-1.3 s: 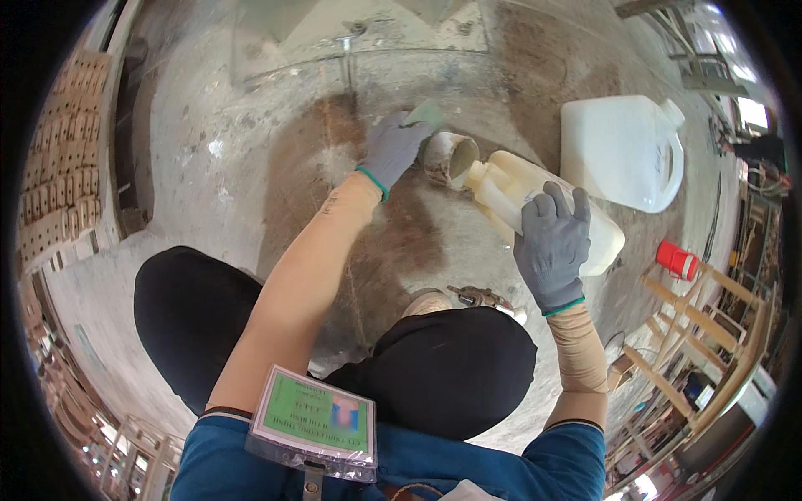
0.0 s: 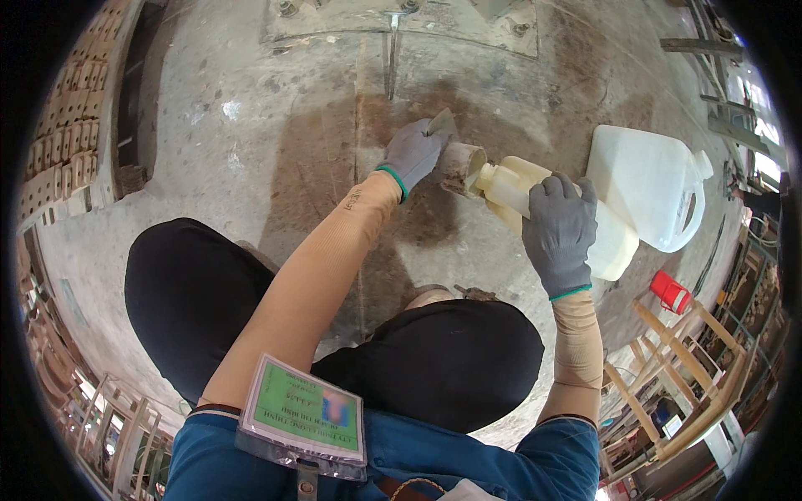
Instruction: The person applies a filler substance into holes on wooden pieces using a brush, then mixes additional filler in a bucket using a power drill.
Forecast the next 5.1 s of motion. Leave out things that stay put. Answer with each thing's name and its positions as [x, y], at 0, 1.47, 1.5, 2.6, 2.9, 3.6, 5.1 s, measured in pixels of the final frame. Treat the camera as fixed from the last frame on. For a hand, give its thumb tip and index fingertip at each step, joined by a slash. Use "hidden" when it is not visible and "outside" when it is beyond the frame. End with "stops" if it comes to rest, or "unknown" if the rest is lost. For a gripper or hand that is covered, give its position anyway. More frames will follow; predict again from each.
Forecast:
left hand: [447, 135]/[440, 135] [447, 141]/[433, 137] [447, 141]/[432, 137] [449, 139]/[433, 135] [445, 143]/[431, 144] [435, 153]/[432, 153] [457, 150]/[439, 146]

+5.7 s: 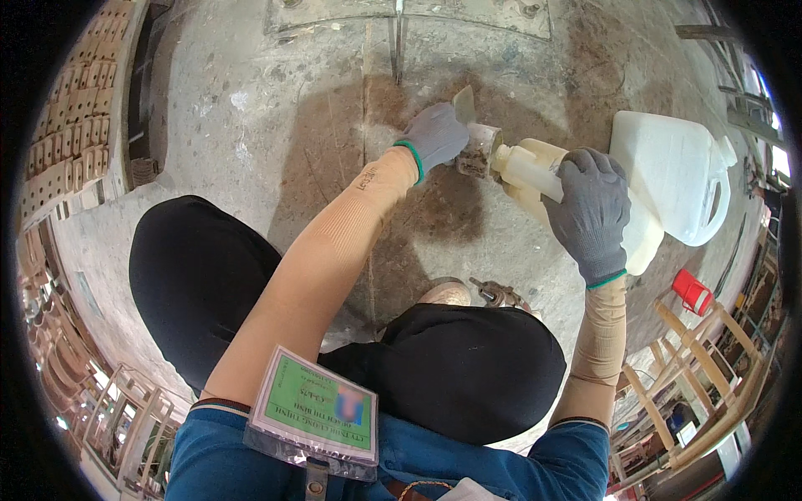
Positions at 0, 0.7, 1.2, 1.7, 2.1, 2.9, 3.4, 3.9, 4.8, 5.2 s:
yellowish plastic jug: [579, 200] [580, 204] [581, 205] [581, 206] [582, 206] [586, 206] [587, 204] [596, 211] [670, 292] [666, 287]
small crusted filler cup: [479, 150] [480, 151] [478, 150] [479, 151] [478, 151] [478, 150] [476, 150] [482, 145] [536, 158] [540, 167]
flat green scraper: [464, 105] [466, 106] [463, 106] [463, 108] [463, 106] [461, 107] [456, 107] [460, 115] [508, 97] [518, 115]
left hand: [456, 133]/[448, 130] [460, 131]/[448, 128] [455, 134]/[446, 132] [453, 136]/[448, 131] [461, 139]/[446, 127] [460, 135]/[447, 132] [456, 133]/[453, 128] [460, 144]/[449, 133] [502, 129]/[510, 111] [513, 145]/[525, 125]
right hand: [553, 192]/[563, 171] [553, 190]/[564, 176] [554, 189]/[563, 174] [554, 189]/[563, 173] [554, 193]/[562, 173] [553, 193]/[561, 170] [550, 188]/[561, 165] [558, 184]/[570, 164] [667, 285]/[675, 276] [665, 309]/[678, 304]

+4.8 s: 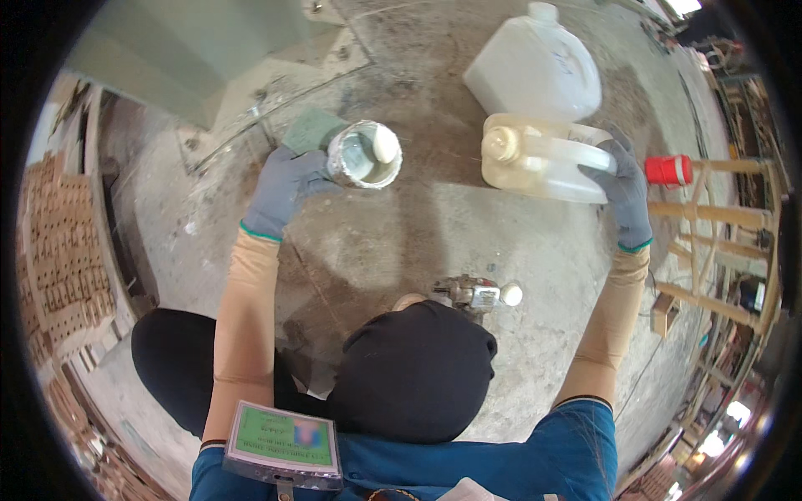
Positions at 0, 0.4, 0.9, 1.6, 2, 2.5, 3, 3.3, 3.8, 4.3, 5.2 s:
yellowish plastic jug: [546, 158] [579, 167] [560, 163] stops
white plastic jug: [535, 69] [535, 69] [535, 69] [535, 69] [535, 69] [535, 69] [535, 69] [535, 69] [541, 86] [492, 64] [444, 70]
small crusted filler cup: [365, 155] [379, 160] [397, 156] [383, 152] [377, 143] [363, 148] [371, 139] [356, 131] [353, 125] [350, 123] [337, 121]
flat green scraper: [313, 132] [332, 137] [348, 130] [334, 130] [325, 123] [315, 132] [322, 126] [305, 127] [303, 128] [304, 116] [300, 125]
cream jug cap: [511, 294] [511, 294] [531, 279] [591, 142] [603, 142] stops
white jug cap: [543, 11] [543, 11] [543, 11] [543, 11] [543, 11] [505, 77] [467, 142] [447, 177] [438, 197] stops
left hand: [319, 154]/[327, 139] [339, 159]/[349, 140] [351, 156]/[361, 133] [340, 149]/[351, 131] [333, 144]/[343, 125] [321, 151]/[334, 136] [322, 146]/[331, 126] [317, 144]/[321, 129] [315, 141]/[318, 125] [317, 129]/[323, 121] [318, 128]/[324, 124]
right hand: [583, 165]/[587, 152] [625, 194]/[636, 180] [520, 278]/[538, 263] [589, 158]/[583, 128] [566, 19]/[572, 19] [527, 8]/[546, 9] [550, 3]/[572, 5] [440, 182]/[460, 148] [586, 59]/[593, 59] [483, 62]/[482, 53] [402, 85]/[399, 80]

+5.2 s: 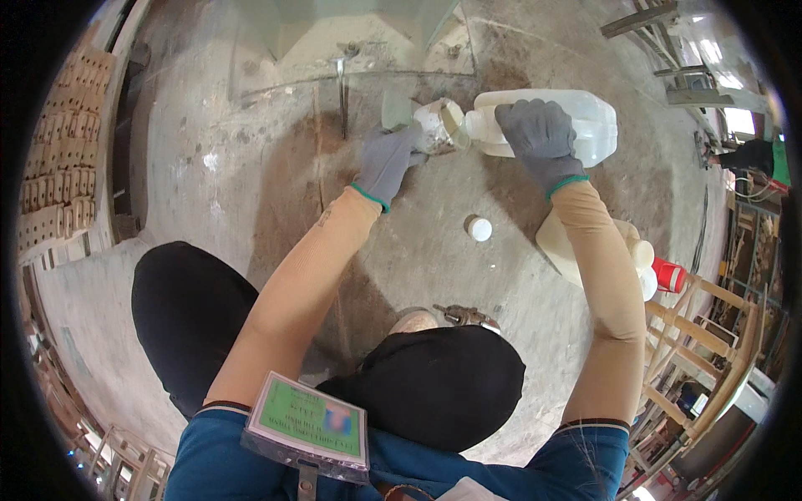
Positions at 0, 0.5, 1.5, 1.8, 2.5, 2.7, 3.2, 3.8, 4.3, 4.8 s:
white plastic jug: [545, 124] [538, 125] [534, 129] [533, 130] [533, 131] [530, 130] [527, 130] [526, 129] stops
small crusted filler cup: [440, 127] [434, 129] [430, 136] [429, 137] [430, 138] [426, 138] stops
flat green scraper: [399, 110] [394, 116] [392, 122] [392, 124] [393, 126] [387, 129] stops
left hand: [420, 125]/[422, 121] [414, 130]/[417, 125] [411, 139]/[412, 129] [410, 142]/[412, 132] [407, 144]/[411, 136] [402, 144]/[404, 137] stops
right hand: [515, 125]/[515, 120] [500, 126]/[502, 121] [495, 126]/[496, 125] [495, 126]/[495, 125] [491, 128]/[491, 127] [485, 127]/[486, 126] [480, 129]/[482, 128] [478, 129]/[481, 129] [478, 129]/[482, 129] [471, 132]/[472, 129]

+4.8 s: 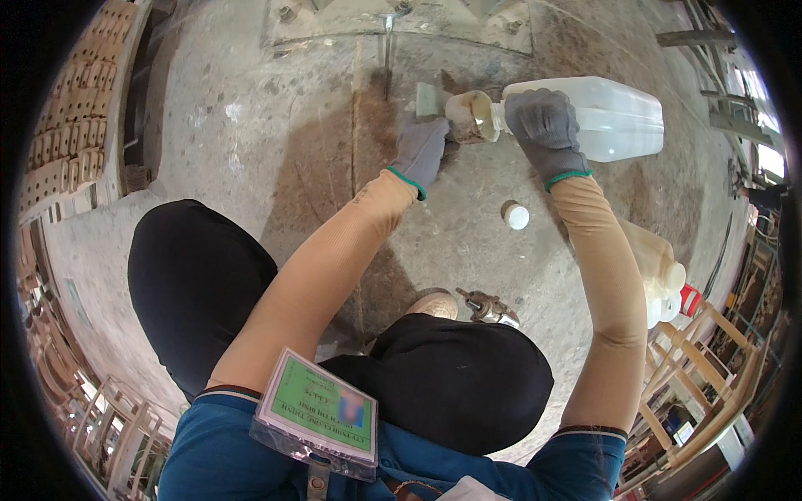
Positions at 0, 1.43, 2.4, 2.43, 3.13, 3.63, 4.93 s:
white plastic jug: [585, 118] [590, 126] [613, 128] [617, 130] [627, 134] [629, 137] [643, 165]
small crusted filler cup: [471, 116] [474, 122] [512, 106] [515, 106] [501, 109] [502, 110] [562, 68]
flat green scraper: [431, 100] [432, 106] [469, 80] [473, 79] [452, 86] [452, 88] [519, 27]
left hand: [446, 119]/[449, 113] [446, 127]/[453, 122] [482, 106]/[486, 96] [485, 104]/[488, 96] [464, 110]/[469, 100] [466, 109]/[470, 98] [533, 72]/[531, 63]
right hand: [525, 114]/[526, 111] [529, 116]/[535, 117] [594, 120]/[593, 114] [598, 120]/[597, 114] [580, 119]/[581, 117] [576, 119]/[579, 119] [619, 148]/[619, 140]

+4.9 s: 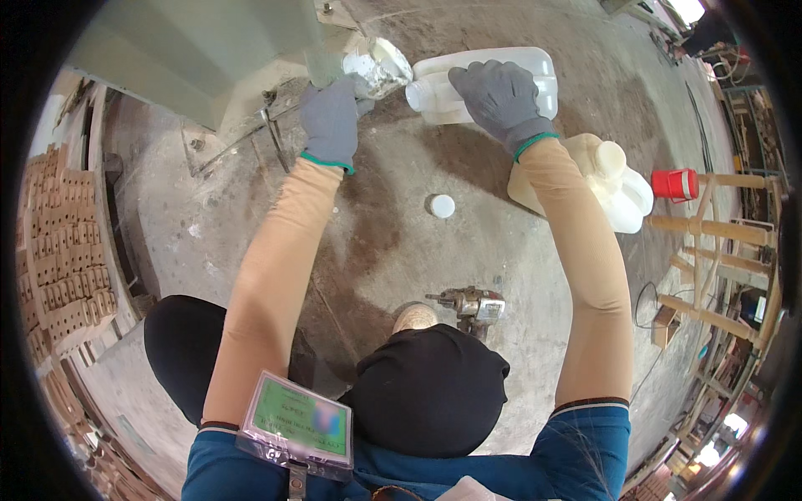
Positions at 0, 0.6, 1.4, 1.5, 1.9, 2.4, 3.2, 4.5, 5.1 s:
white plastic jug: [484, 85] [540, 89] [553, 90] [553, 90] [553, 90] [553, 90] [553, 90] [553, 90] hidden
small crusted filler cup: [376, 68] [379, 109] [381, 110] [351, 115] [344, 122] [359, 157] [362, 180] [382, 231] [382, 231]
flat green scraper: [323, 65] [317, 116] [319, 119] [291, 130] [287, 142] [313, 171] [354, 223] [366, 241] [286, 165]
white jug cap: [441, 205] [441, 205] [455, 178] [478, 149] [575, 28] [562, 29] hidden hidden hidden
metal mixing rod: [274, 139] [274, 139] [274, 139] [274, 139] [274, 139] [274, 139] [274, 139] [301, 135] [395, 269]
left hand: [354, 88]/[352, 82] [337, 124]/[349, 110] [332, 131]/[342, 117] [323, 133]/[332, 119] [306, 149]/[312, 137] [320, 176]/[323, 163] [349, 220]/[355, 217] [310, 146]/[319, 152] [294, 168]/[307, 166]
right hand: [472, 90]/[466, 83] [582, 72]/[589, 65] [452, 170]/[460, 161] [487, 102]/[499, 92] [565, 26]/[559, 15] [558, 31]/[553, 16] [456, 307]/[463, 297] [375, 244]/[381, 234] [402, 301]/[403, 297]

